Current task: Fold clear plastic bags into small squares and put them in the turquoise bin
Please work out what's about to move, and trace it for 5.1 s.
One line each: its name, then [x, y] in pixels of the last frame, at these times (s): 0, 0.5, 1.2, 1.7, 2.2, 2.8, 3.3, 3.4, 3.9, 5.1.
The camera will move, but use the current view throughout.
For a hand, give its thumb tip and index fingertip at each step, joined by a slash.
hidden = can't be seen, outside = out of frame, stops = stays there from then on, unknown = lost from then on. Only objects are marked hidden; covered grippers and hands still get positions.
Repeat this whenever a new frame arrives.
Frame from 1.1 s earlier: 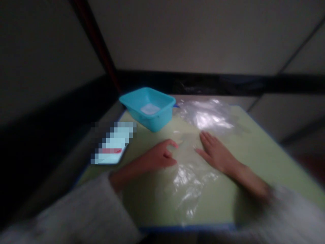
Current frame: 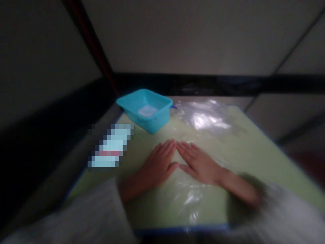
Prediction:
left hand: [177, 164]/[177, 146] [178, 165]/[178, 146] [177, 157]/[181, 145] outside/[214, 214] outside/[217, 217] outside/[218, 218] [196, 203]/[208, 171] [187, 166]/[192, 146] [178, 154]/[178, 140] [178, 154]/[173, 138]
right hand: [180, 169]/[176, 147] [196, 156]/[195, 138] [194, 150]/[193, 137] [191, 163]/[184, 145] [182, 183]/[168, 170] [199, 157]/[190, 143] [194, 162]/[186, 143] [192, 170]/[183, 148] [183, 164]/[178, 142] [204, 154]/[203, 137]

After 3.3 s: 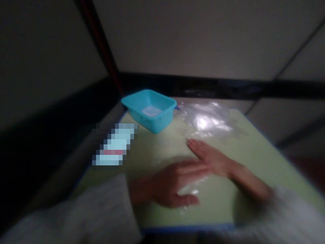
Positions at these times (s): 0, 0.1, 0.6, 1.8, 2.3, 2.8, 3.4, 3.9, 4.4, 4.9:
left hand: [198, 203]/[210, 171] [190, 167]/[194, 147] [180, 155]/[179, 140] [179, 154]/[174, 139] [179, 154]/[179, 139] [178, 155]/[177, 139] [173, 145]/[172, 136] [173, 141]/[174, 142] stops
right hand: [195, 163]/[188, 144] [194, 170]/[185, 149] [184, 164]/[180, 143] [205, 155]/[204, 138] [195, 159]/[192, 140] [197, 161]/[193, 142] stops

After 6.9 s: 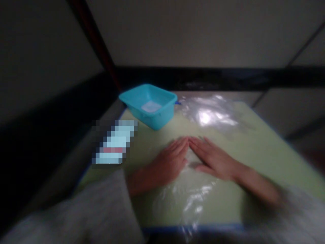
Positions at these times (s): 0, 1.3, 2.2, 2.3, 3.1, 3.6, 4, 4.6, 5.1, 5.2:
clear plastic bag: [187, 174] [187, 173] [187, 163] [187, 161] [188, 157] [185, 155] [185, 154] [185, 154] [189, 156] [189, 156]
left hand: [186, 161]/[190, 145] [184, 164]/[189, 145] [177, 201]/[177, 204] [177, 199]/[178, 202] [182, 157]/[187, 155] [195, 182]/[204, 168] [197, 196]/[204, 169] [200, 201]/[208, 170] [178, 150]/[182, 138] [177, 149]/[180, 137]
right hand: [194, 171]/[188, 143] [205, 160]/[200, 137] [203, 161]/[197, 137] [203, 161]/[197, 138] [199, 171]/[191, 142] [197, 172]/[190, 142] [198, 176]/[190, 144] [203, 180]/[192, 143] [210, 161]/[201, 158] [210, 165]/[201, 163]

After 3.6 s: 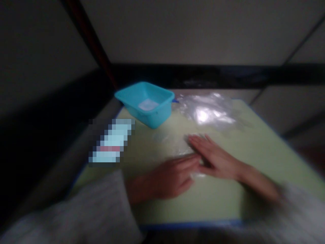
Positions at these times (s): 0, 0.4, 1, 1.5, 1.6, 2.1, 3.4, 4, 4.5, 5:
clear plastic bag: [183, 153] [183, 153] [183, 153] [186, 154] [186, 154] [189, 164] [196, 172] [193, 171] [192, 171] [189, 170]
left hand: [193, 180]/[202, 166] [194, 193]/[202, 166] [197, 198]/[205, 167] [176, 148]/[179, 137] [175, 147]/[178, 135] [176, 148]/[181, 138] [172, 144]/[177, 131] [169, 140]/[173, 133] [176, 138]/[182, 136] [177, 139]/[183, 142]
right hand: [194, 170]/[187, 140] [196, 174]/[188, 142] [200, 178]/[190, 142] [207, 159]/[198, 156] [207, 163]/[199, 161] [205, 204]/[185, 182] [203, 151]/[195, 146] [207, 143]/[198, 141] [206, 145]/[195, 133] [205, 144]/[195, 136]

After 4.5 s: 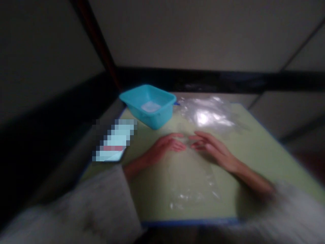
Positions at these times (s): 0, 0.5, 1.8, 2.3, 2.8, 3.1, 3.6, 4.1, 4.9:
clear plastic bag: [192, 171] [189, 170] [190, 172] [190, 174] [190, 172] [189, 172] [188, 172] [188, 172] [185, 168]
left hand: [177, 139]/[183, 137] [178, 140]/[183, 143] [176, 140]/[191, 153] [177, 142]/[190, 152] [175, 139]/[188, 150] [171, 139]/[185, 148] [173, 144]/[184, 151] [172, 143]/[184, 152] [170, 144]/[184, 154]
right hand: [205, 147]/[196, 135] [205, 146]/[195, 137] [207, 151]/[195, 130] [202, 158]/[190, 136] [206, 147]/[195, 133] [206, 147]/[195, 135] [200, 153]/[189, 137] [198, 154]/[188, 141] [207, 207]/[208, 212]

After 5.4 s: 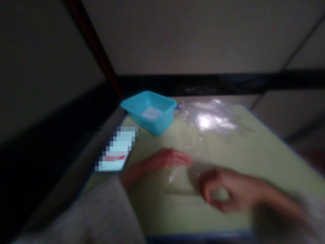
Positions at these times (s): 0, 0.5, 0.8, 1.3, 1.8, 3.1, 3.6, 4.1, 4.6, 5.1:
clear plastic bag: [189, 166] [192, 157] [192, 153] [192, 152] [189, 152] stops
left hand: [177, 151]/[190, 162] [180, 169]/[192, 167] [180, 156]/[187, 158] [177, 151]/[186, 152] [175, 147]/[187, 148] [172, 148]/[169, 128] [174, 148]/[177, 144] [171, 148]/[176, 141] [184, 166]/[189, 149] [185, 175]/[188, 149]
right hand: [216, 206]/[214, 212] [209, 161]/[210, 162] [219, 141]/[207, 148] [213, 159]/[206, 129] [206, 164]/[204, 130] [204, 149]/[202, 128] [204, 147]/[203, 130] [207, 145]/[203, 133] [195, 167]/[187, 147] [196, 171]/[189, 148]

